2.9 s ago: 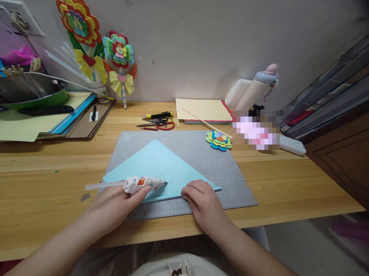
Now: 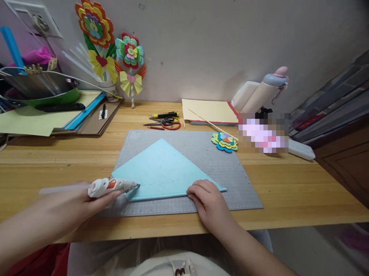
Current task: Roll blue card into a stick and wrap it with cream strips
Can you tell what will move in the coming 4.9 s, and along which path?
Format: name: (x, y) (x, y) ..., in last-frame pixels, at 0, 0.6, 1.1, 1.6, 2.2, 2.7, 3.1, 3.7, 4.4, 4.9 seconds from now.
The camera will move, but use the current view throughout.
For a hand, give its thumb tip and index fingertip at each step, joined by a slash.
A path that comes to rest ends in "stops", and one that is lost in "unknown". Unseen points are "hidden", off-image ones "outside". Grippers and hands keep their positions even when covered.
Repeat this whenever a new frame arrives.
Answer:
right hand: (193, 193)/(188, 196) (193, 193)/(188, 197) (192, 194)/(187, 198) (194, 198)/(186, 195) (174, 212)/(177, 183) (173, 208)/(178, 180) stops

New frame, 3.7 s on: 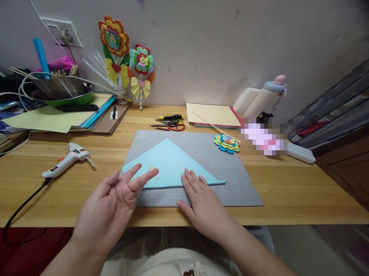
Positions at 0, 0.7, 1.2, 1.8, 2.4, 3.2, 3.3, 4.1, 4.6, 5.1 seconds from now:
light blue card: (169, 165) (169, 166) (169, 166) (169, 165) (170, 163) (172, 161) (172, 160) (172, 156) (171, 153) (165, 152)
left hand: (120, 171)/(138, 166) (141, 176)/(144, 159) (121, 192)/(125, 168) (177, 200)/(163, 171) unknown
right hand: (179, 201)/(182, 176) (180, 201)/(182, 177) (180, 201)/(181, 177) (180, 199)/(182, 176) (178, 183)/(180, 164) (178, 166)/(179, 153) (178, 163)/(179, 150) (175, 146)/(176, 136) (177, 138)/(176, 132) (172, 159)/(170, 160)

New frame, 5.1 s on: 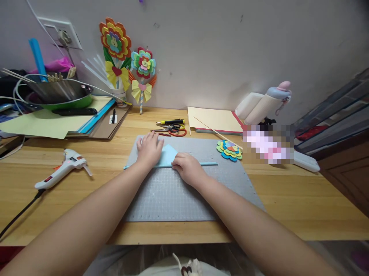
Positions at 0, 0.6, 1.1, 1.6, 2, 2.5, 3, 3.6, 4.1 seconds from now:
light blue card: (167, 159) (165, 163) (171, 196) (170, 195) (171, 196) (175, 196) (176, 198) (175, 194) (173, 194)
white hot glue gun: (63, 169) (63, 169) (63, 169) (66, 167) (106, 169) (157, 182) (167, 185) (145, 192) hidden
left hand: (159, 139)/(157, 133) (158, 172)/(156, 172) (119, 197)/(117, 184) (65, 175)/(59, 175) (94, 183)/(109, 190) (161, 190)/(153, 204) (170, 189)/(162, 201) (150, 198)/(140, 211) unknown
right hand: (174, 167)/(172, 169) (174, 169)/(172, 170) (184, 201)/(179, 204) (189, 202)/(178, 202) (189, 202)/(179, 201) (188, 202)/(181, 207) stops

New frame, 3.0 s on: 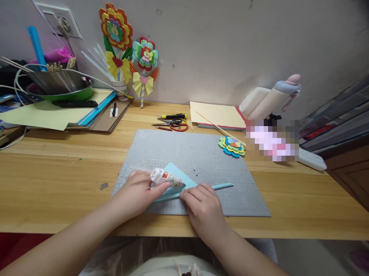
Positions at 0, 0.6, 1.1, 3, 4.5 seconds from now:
white hot glue gun: (165, 179) (143, 184) hidden (128, 196) (69, 156)
left hand: (169, 182)/(160, 194) (148, 191)/(138, 203) unknown

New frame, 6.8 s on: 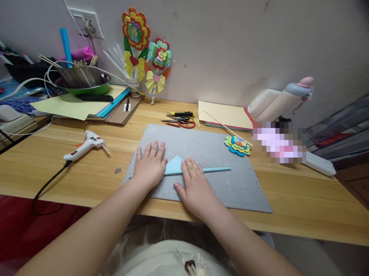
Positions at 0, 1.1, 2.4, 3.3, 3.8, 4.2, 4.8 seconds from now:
light blue card: (175, 168) (177, 161) (175, 178) stops
white hot glue gun: (86, 146) (86, 146) (86, 146) (140, 165) (156, 170) (154, 172) (151, 174)
left hand: (165, 158)/(163, 144) (172, 164)/(172, 166) (123, 156)/(121, 146) (148, 169)/(145, 176) (161, 174)/(155, 182) (158, 176)/(153, 184) (156, 178)/(152, 186)
right hand: (176, 183)/(183, 162) (178, 165)/(177, 149) (187, 180)/(179, 183) stops

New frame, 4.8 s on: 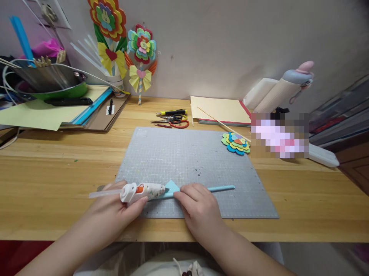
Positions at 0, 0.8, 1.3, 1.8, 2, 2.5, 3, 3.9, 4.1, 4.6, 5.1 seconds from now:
light blue card: (172, 192) (173, 192) (169, 193) (168, 194) (167, 193) (167, 189) (167, 187) (170, 180) (171, 176) (165, 193) (168, 197)
white hot glue gun: (140, 191) (168, 182) (112, 182) (44, 181) stops
left hand: (145, 197)/(142, 204) (164, 190)/(145, 199) unknown
right hand: (183, 196)/(174, 199) (183, 196)/(173, 199) (184, 197)/(173, 199) (182, 196)/(173, 200) (182, 198)/(173, 198) (180, 205)/(173, 188) (178, 198)/(173, 182) (197, 188)/(192, 187) (194, 190)/(189, 188) (189, 217)/(183, 221) (190, 223)/(184, 227)

